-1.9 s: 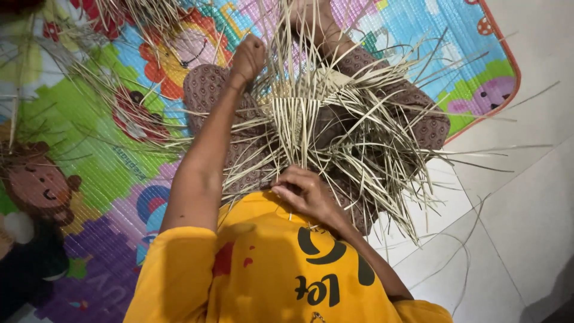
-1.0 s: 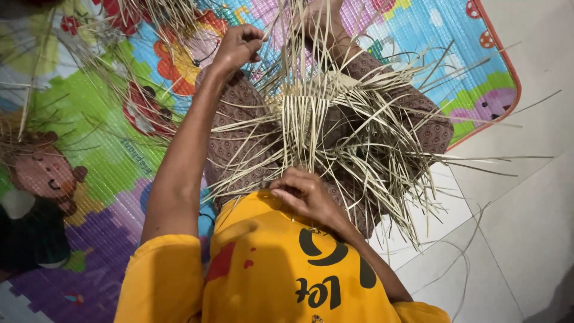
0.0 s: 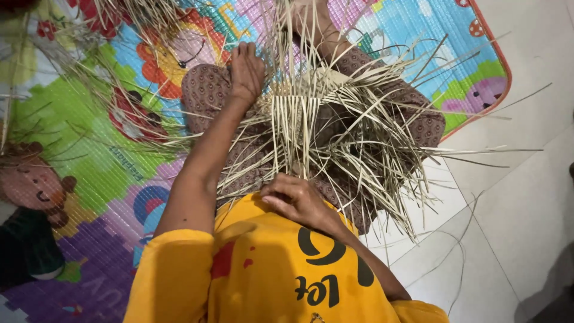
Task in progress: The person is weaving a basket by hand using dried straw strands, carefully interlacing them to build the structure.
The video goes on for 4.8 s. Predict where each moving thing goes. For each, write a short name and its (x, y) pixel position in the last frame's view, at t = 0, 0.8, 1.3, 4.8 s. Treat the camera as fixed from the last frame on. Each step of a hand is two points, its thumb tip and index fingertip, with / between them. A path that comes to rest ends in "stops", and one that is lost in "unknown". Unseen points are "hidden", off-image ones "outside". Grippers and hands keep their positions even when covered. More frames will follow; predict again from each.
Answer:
single dried straw strand: hidden (261, 36) (279, 173) (333, 201)
left hand: (252, 73)/(248, 65) (255, 54)/(252, 56) (265, 206)/(263, 199) (326, 181)/(333, 198)
right hand: (266, 198)/(263, 196) (266, 198)/(263, 195) (299, 143)/(283, 145) (371, 185)/(362, 180)

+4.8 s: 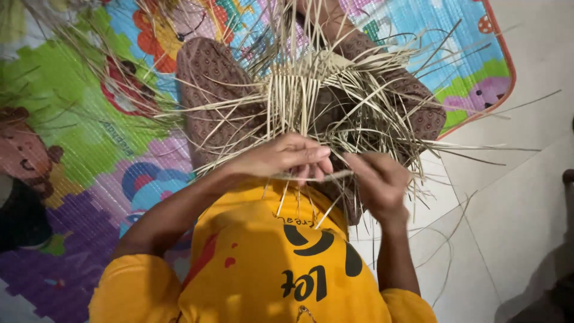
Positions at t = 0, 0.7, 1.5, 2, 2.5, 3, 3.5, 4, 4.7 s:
single dried straw strand: (325, 178) (262, 188) (324, 139) (300, 118) (297, 136) (296, 87) (284, 78) (278, 73) (243, 77)
left hand: (320, 153)/(325, 173) (326, 159)/(330, 167) (314, 146)/(319, 145) (212, 72)/(215, 76) (284, 140)/(287, 140) (261, 75)/(276, 57) (269, 80)/(269, 76) (269, 80)/(272, 75) (191, 83)/(192, 82)
right hand: (363, 166)/(355, 161) (355, 161)/(347, 154) (334, 146)/(332, 137) (391, 156)/(387, 155) (303, 136)/(304, 127) (315, 96)/(304, 91) (300, 79)/(297, 73) (287, 73)/(287, 72) (291, 76)/(292, 74)

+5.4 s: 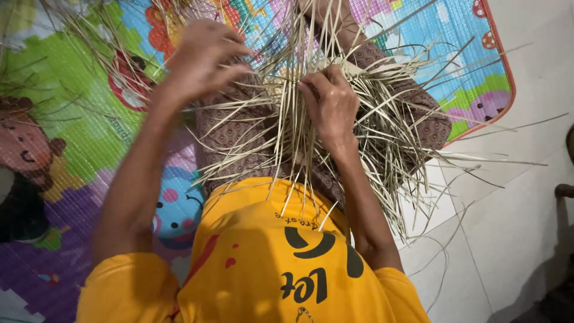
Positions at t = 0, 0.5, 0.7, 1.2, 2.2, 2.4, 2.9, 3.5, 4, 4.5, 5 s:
single dried straw strand: (260, 83) (294, 78) (287, 79) (291, 83) hidden hidden hidden hidden hidden hidden hidden
left hand: (246, 68)/(247, 55) (282, 80)/(278, 81) (283, 82)/(278, 82) (284, 81)/(278, 86) (281, 80)/(278, 80) (282, 82)/(281, 80) (278, 79)/(268, 72) (285, 86)/(290, 77) (285, 79)/(286, 75) (289, 80)/(283, 76) (287, 76)/(285, 58)
right hand: (302, 82)/(305, 81) (306, 74)/(313, 76) (293, 84)/(293, 79) (299, 92)/(297, 91) (294, 78)/(295, 73) (292, 80)/(292, 74) (291, 79)/(292, 73) (290, 80)/(291, 70) (291, 78)/(291, 71) (292, 75)/(293, 69) (292, 82)/(291, 79)

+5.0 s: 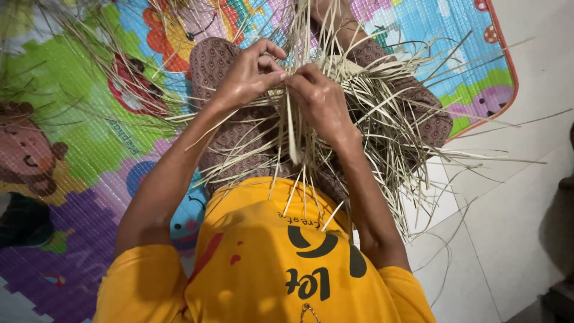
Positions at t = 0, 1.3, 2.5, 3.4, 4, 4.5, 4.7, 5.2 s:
left hand: (285, 76)/(283, 58) (291, 80)/(285, 82) (285, 80)/(284, 79) (287, 80)/(283, 81) (287, 82)/(284, 82) (288, 85)/(287, 83) (287, 87)/(288, 82) (287, 87)/(287, 87)
right hand: (291, 82)/(289, 78) (319, 101)/(322, 98) (309, 127)/(320, 106) (314, 114)/(306, 106) (309, 117)/(303, 123) (293, 87)/(297, 82) (292, 91)/(296, 86) (294, 81)/(296, 81)

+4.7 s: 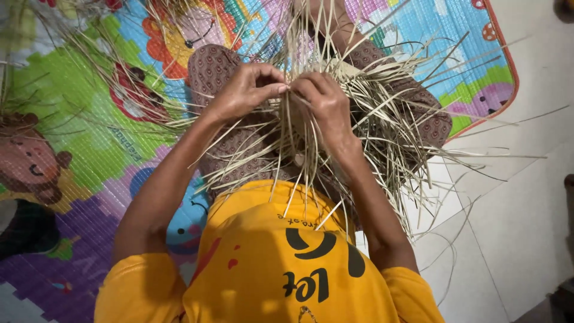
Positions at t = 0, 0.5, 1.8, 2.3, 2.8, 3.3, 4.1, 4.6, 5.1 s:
left hand: (283, 90)/(285, 85) (284, 90)/(284, 91) (285, 90)/(285, 83) (287, 81)/(288, 81) (292, 86)/(289, 85) (293, 84)/(288, 83) (294, 86)/(293, 82) (297, 75)/(288, 86) (291, 83)/(286, 82)
right hand: (289, 94)/(292, 89) (291, 84)/(293, 84) (297, 73)/(299, 62) (296, 94)/(296, 92) (300, 70)/(303, 68) (303, 93)/(297, 84) (325, 85)/(331, 85) (282, 129)/(301, 115) (304, 139)/(310, 140)

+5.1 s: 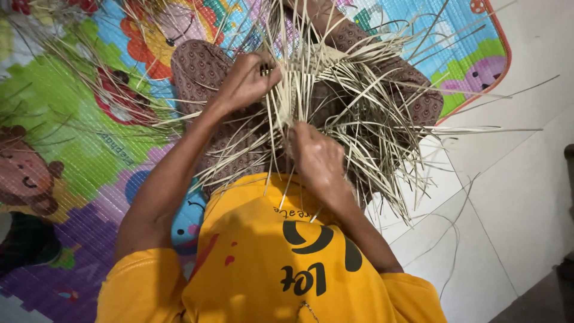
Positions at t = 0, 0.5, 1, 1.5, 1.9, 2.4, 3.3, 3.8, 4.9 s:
left hand: (278, 75)/(274, 74) (282, 59)/(261, 75) (282, 69)/(269, 84) (285, 71)/(266, 83) (286, 73)/(268, 84) (286, 72)/(284, 74) (288, 73)/(285, 64) (282, 66)/(265, 83) (286, 80)/(271, 88)
right hand: (295, 131)/(301, 131) (307, 159)/(313, 167) (309, 161)/(312, 165) (307, 163)/(310, 169) (307, 165)/(310, 172) (303, 165)/(310, 175) (319, 170)/(319, 174) (322, 169)/(323, 173) (332, 176)/(331, 181)

